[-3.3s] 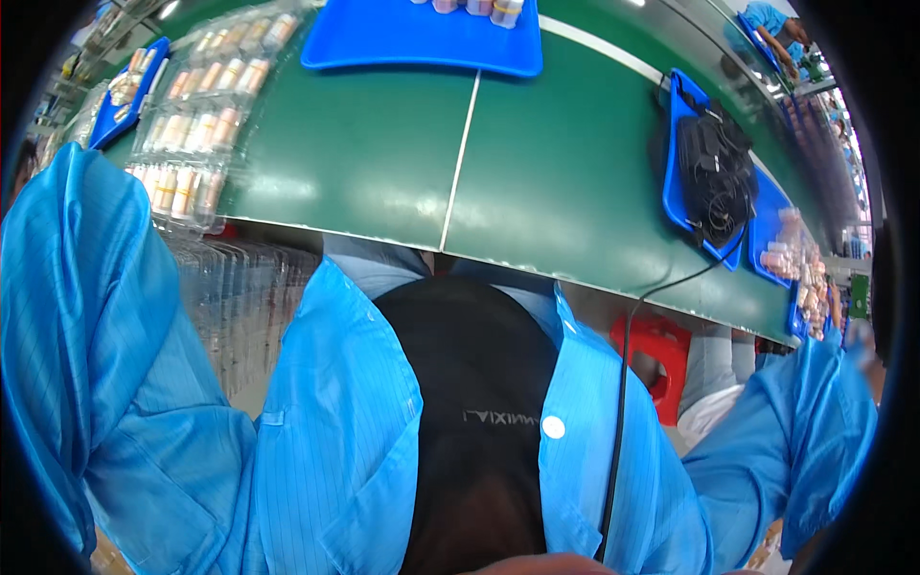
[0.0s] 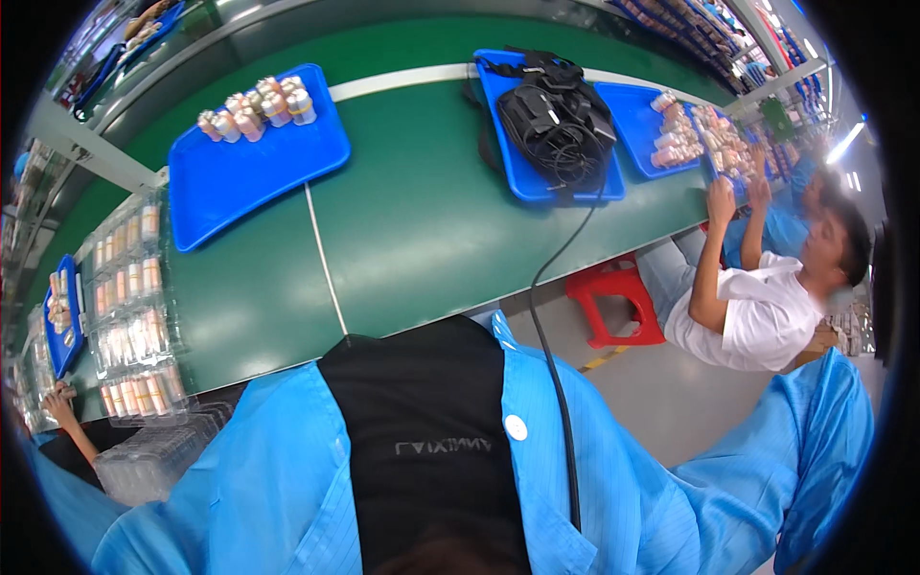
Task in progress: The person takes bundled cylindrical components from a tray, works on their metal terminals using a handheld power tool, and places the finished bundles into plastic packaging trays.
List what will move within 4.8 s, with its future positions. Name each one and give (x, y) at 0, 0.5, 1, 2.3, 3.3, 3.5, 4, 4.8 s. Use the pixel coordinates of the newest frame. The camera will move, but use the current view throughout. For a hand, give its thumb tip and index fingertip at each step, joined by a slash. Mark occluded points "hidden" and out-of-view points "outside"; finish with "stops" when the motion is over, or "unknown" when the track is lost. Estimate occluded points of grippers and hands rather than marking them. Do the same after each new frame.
white handheld power tool with metal tip: hidden (834, 355) (433, 137) (425, 139) (418, 140) (420, 135) (404, 134) (425, 151)

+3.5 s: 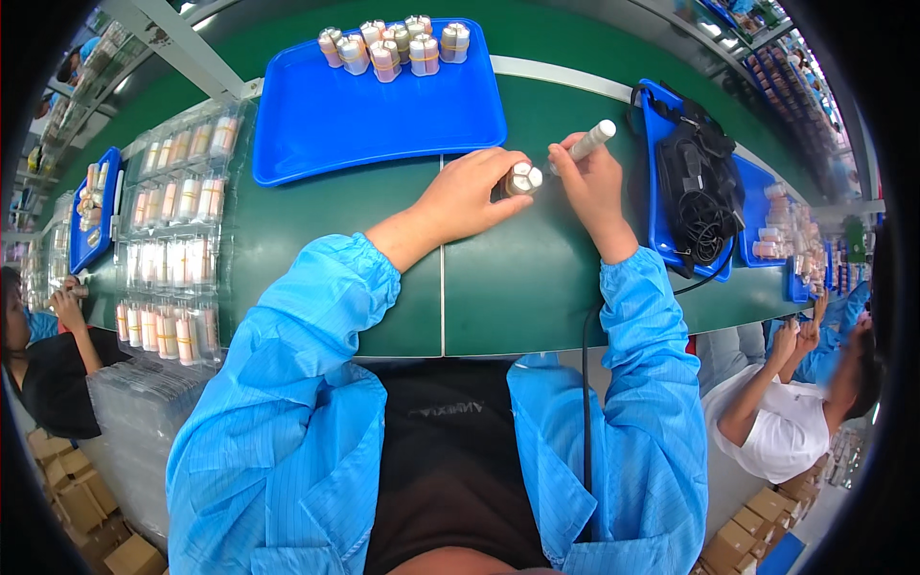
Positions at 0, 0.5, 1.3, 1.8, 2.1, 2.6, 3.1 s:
white handheld power tool with metal tip: (584, 147) (567, 138) (608, 178) (602, 172) (593, 169) (610, 173) (603, 173)
right hand: (551, 147)/(563, 147) (544, 142)/(552, 143) (584, 164)/(588, 162) (569, 162)/(579, 160) (561, 162)/(574, 159) (583, 160)/(588, 158) (576, 164)/(581, 161)

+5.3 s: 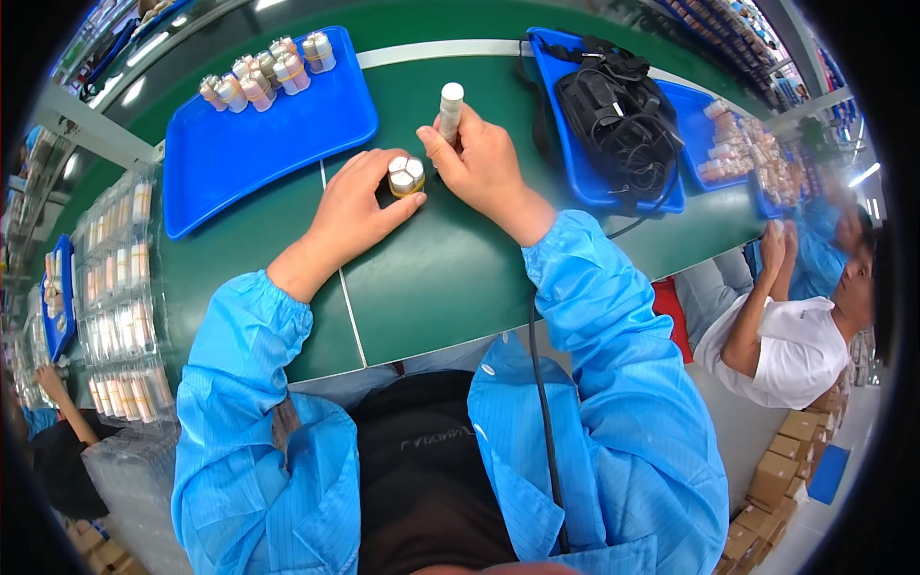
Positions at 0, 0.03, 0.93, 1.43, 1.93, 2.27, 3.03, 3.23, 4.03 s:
white handheld power tool with metal tip: (450, 115) (449, 114) (507, 119) (487, 126) (495, 120) (488, 126) (506, 113) (505, 112) (447, 140)
left hand: (418, 200)/(411, 160) (418, 200)/(411, 159) (431, 196)/(419, 154) (432, 195)/(420, 150) (433, 205)/(430, 162) (431, 216)/(451, 177) (414, 193)/(402, 142) (428, 196)/(409, 130) (418, 216)/(437, 177)
right hand: (420, 134)/(443, 135) (419, 134)/(443, 135) (477, 109)/(482, 106) (446, 128)/(458, 118) (452, 121)/(464, 115) (440, 130)/(458, 120) (470, 103)/(477, 104) (467, 105)/(477, 102) (416, 141)/(443, 135)

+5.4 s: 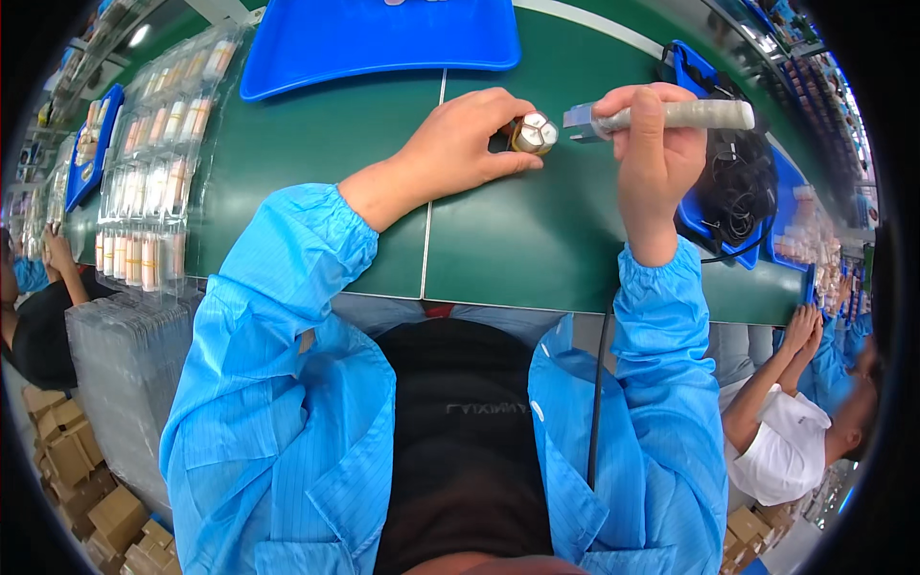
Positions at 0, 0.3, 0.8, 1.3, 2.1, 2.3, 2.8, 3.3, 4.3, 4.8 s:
white handheld power tool with metal tip: (657, 116) (627, 113) (620, 119) (627, 112) (643, 107) (641, 109) (623, 117) (637, 117) (622, 104) (647, 102)
left hand: (531, 166)/(532, 117) (532, 165)/(533, 114) (529, 162)/(527, 121) (526, 163)/(527, 102) (538, 160)/(526, 82) (540, 173)/(521, 106) (539, 167)/(528, 120) (531, 163)/(537, 117) (538, 157)/(544, 110) (529, 153)/(533, 92)
right hand: (638, 91)/(636, 90) (592, 96)/(602, 94) (585, 102)/(598, 104) (592, 96)/(603, 100) (630, 85)/(621, 89) (628, 90)/(620, 92) (582, 100)/(596, 100) (605, 96)/(612, 98) (592, 91)/(596, 92) (641, 83)/(630, 86)

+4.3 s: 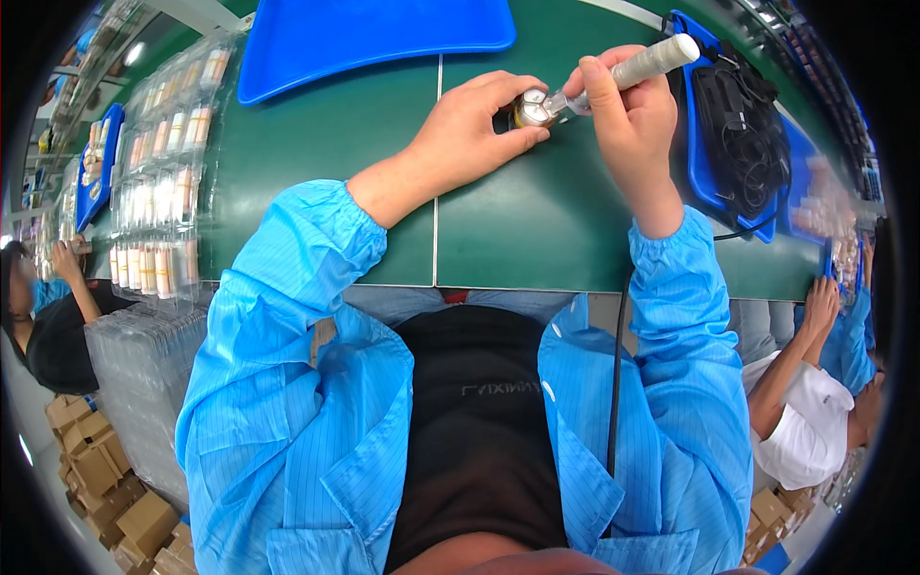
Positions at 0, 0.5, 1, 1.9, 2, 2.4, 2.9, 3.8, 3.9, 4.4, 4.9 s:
white handheld power tool with metal tip: (622, 76) (648, 72) (625, 73) (584, 80) (586, 76) (582, 68) (576, 74) (588, 79) (595, 71) (653, 87) (629, 80)
banded bundle of cylindrical cells: (532, 109) (526, 107) (534, 110) (437, 25) (373, 25) (150, 183) hidden hidden hidden hidden hidden
banded bundle of cylindrical cells: outside outside outside outside outside outside outside outside outside (534, 109) (532, 109)
left hand: (542, 136)/(544, 88) (534, 133)/(531, 71) (538, 136)/(537, 94) (454, 50)/(432, 9) (398, 42)/(368, 7) (154, 177)/(135, 170) (185, 129)/(179, 127) outside outside (547, 142)/(544, 90) (541, 136)/(548, 89)
right hand: (590, 65)/(595, 66) (640, 54)/(630, 57) (598, 59)/(602, 62) (556, 74)/(564, 73) (553, 72)/(562, 73) (552, 65)/(561, 64) (545, 73)/(559, 70) (552, 77)/(567, 77) (561, 68)/(577, 68) (633, 65)/(624, 70) (596, 66)/(598, 69)

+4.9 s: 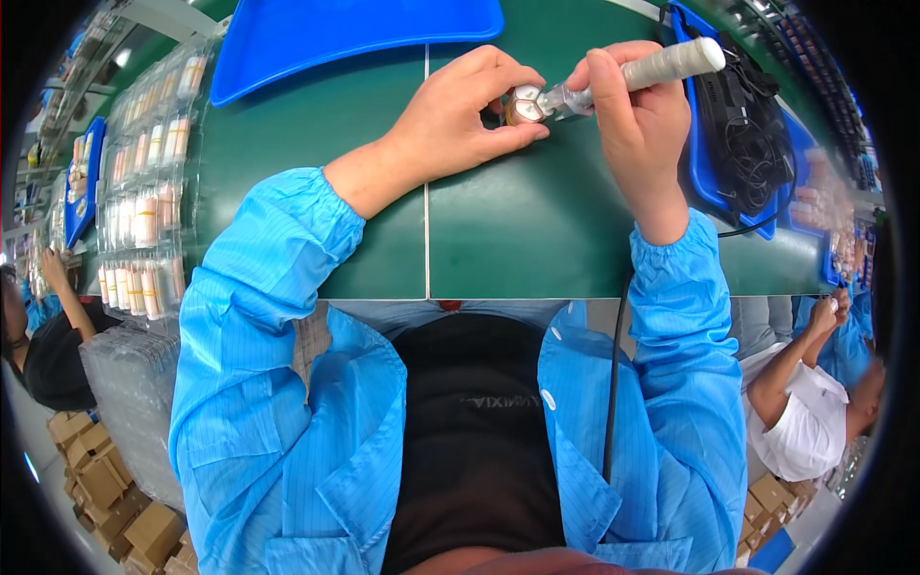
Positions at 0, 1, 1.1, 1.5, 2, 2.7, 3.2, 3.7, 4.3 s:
white handheld power tool with metal tip: (632, 76) (645, 72) (639, 69) (639, 70) (655, 64) (639, 64) (622, 59) (570, 53) (582, 53)
banded bundle of cylindrical cells: (526, 106) (530, 103) (530, 103) (531, 101) (531, 102) (530, 96) (504, 55) hidden hidden
left hand: (536, 134)/(543, 84) (536, 133)/(537, 84) (530, 129)/(540, 86) (530, 127)/(542, 87) (536, 133)/(543, 74) (536, 127)/(541, 78) (522, 77)/(520, 33) (123, 80)/(124, 71) (131, 138)/(119, 148)
right hand: (597, 61)/(598, 63) (629, 46)/(616, 54) (614, 45)/(609, 56) (610, 47)/(610, 57) (649, 40)/(630, 46) (612, 43)/(607, 55) (580, 49)/(599, 58) (544, 58)/(568, 62) (538, 58)/(566, 62)

